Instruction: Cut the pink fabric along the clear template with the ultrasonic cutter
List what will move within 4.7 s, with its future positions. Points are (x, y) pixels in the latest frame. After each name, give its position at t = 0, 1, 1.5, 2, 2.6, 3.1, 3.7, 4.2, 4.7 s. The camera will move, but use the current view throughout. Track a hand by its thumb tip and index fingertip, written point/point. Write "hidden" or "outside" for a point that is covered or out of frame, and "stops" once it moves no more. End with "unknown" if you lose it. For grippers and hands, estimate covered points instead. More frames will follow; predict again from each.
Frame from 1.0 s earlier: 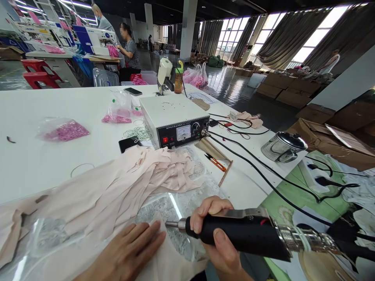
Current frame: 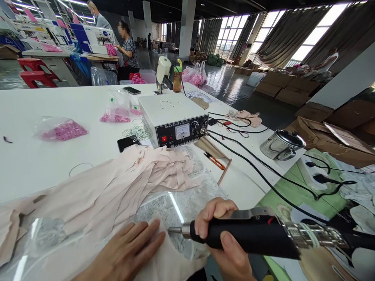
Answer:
black handheld ultrasonic cutter: (243, 235) (238, 237) (255, 240) (274, 261) (278, 267) (259, 256) (246, 250) (289, 275) outside
pale pink fabric piece: (117, 258) (119, 258) (116, 260) (110, 261) (105, 264) (106, 263) (106, 261) (108, 259) (112, 259)
left hand: (134, 246)/(166, 237) (131, 246)/(167, 239) (132, 237)/(164, 236) (148, 261)/(164, 242) (149, 261)/(166, 246) (150, 261)/(167, 247) (145, 259)/(166, 247) (145, 267)/(166, 250) (156, 278)/(167, 252)
right hand: (224, 230)/(216, 219) (221, 235)/(213, 221) (241, 239)/(228, 224) (253, 265)/(237, 241) (255, 267)/(240, 246) (235, 254)/(224, 233) (215, 251)/(212, 233) (262, 275)/(246, 250) outside/(248, 257)

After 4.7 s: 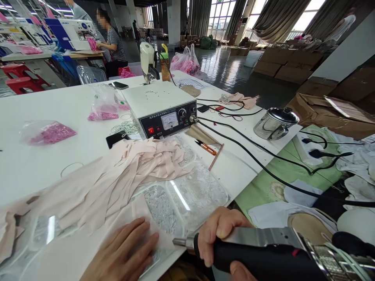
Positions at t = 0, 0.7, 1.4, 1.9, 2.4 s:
black handheld ultrasonic cutter: (262, 259) (267, 275) (257, 268) (257, 267) (235, 258)
pale pink fabric piece: (103, 247) (102, 252) (99, 253) (98, 253) (95, 254)
left hand: (147, 259)/(159, 236) (157, 265)/(171, 241) (161, 272)/(173, 246) stops
right hand: (229, 258)/(222, 234) outside/(225, 255) (234, 268)/(229, 236) (226, 264)/(218, 256) (211, 264)/(201, 246)

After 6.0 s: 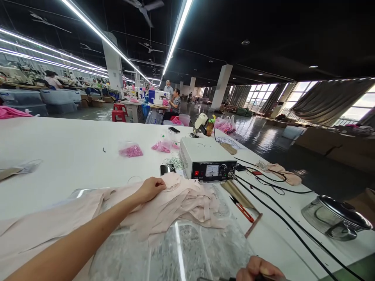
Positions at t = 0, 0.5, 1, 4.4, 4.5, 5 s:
black handheld ultrasonic cutter: hidden outside outside (250, 253) (248, 253) (237, 251)
pale pink fabric piece: (146, 201) (151, 211) (136, 252) hidden (129, 243) (131, 240)
left hand: (168, 187)/(167, 182) (169, 236)/(164, 250) (153, 267)/(160, 272) unknown

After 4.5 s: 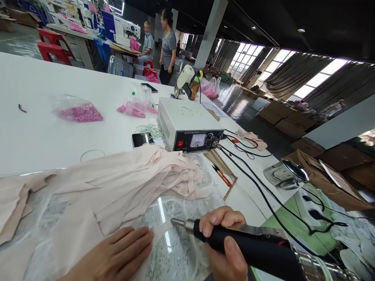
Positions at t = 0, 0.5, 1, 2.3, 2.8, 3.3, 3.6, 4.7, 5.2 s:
black handheld ultrasonic cutter: (249, 247) (238, 249) (236, 249) (252, 259) (269, 276) outside outside outside outside
pale pink fabric piece: (88, 244) (82, 254) (82, 254) (83, 257) (89, 265) (90, 274) (92, 271) (94, 267) (98, 268)
left hand: (125, 266)/(153, 251) (129, 261)/(163, 249) (131, 263)/(164, 248) (133, 276)/(156, 261) outside outside/(139, 279) outside/(145, 273) outside/(150, 264) outside/(170, 263)
right hand: (230, 235)/(224, 227) (221, 240)/(214, 231) (216, 238)/(212, 231) (232, 248)/(224, 233) (247, 268)/(235, 248) outside/(241, 260) outside/(246, 266) outside outside

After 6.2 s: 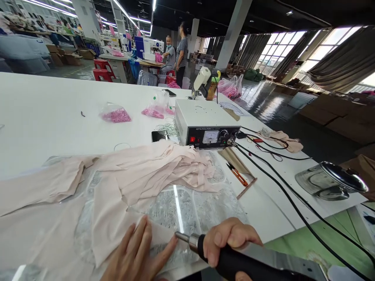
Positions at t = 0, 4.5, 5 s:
black handheld ultrasonic cutter: (258, 267) (201, 225) (197, 217)
right hand: (246, 259)/(233, 245) (185, 220)/(186, 210) (181, 215)/(179, 206)

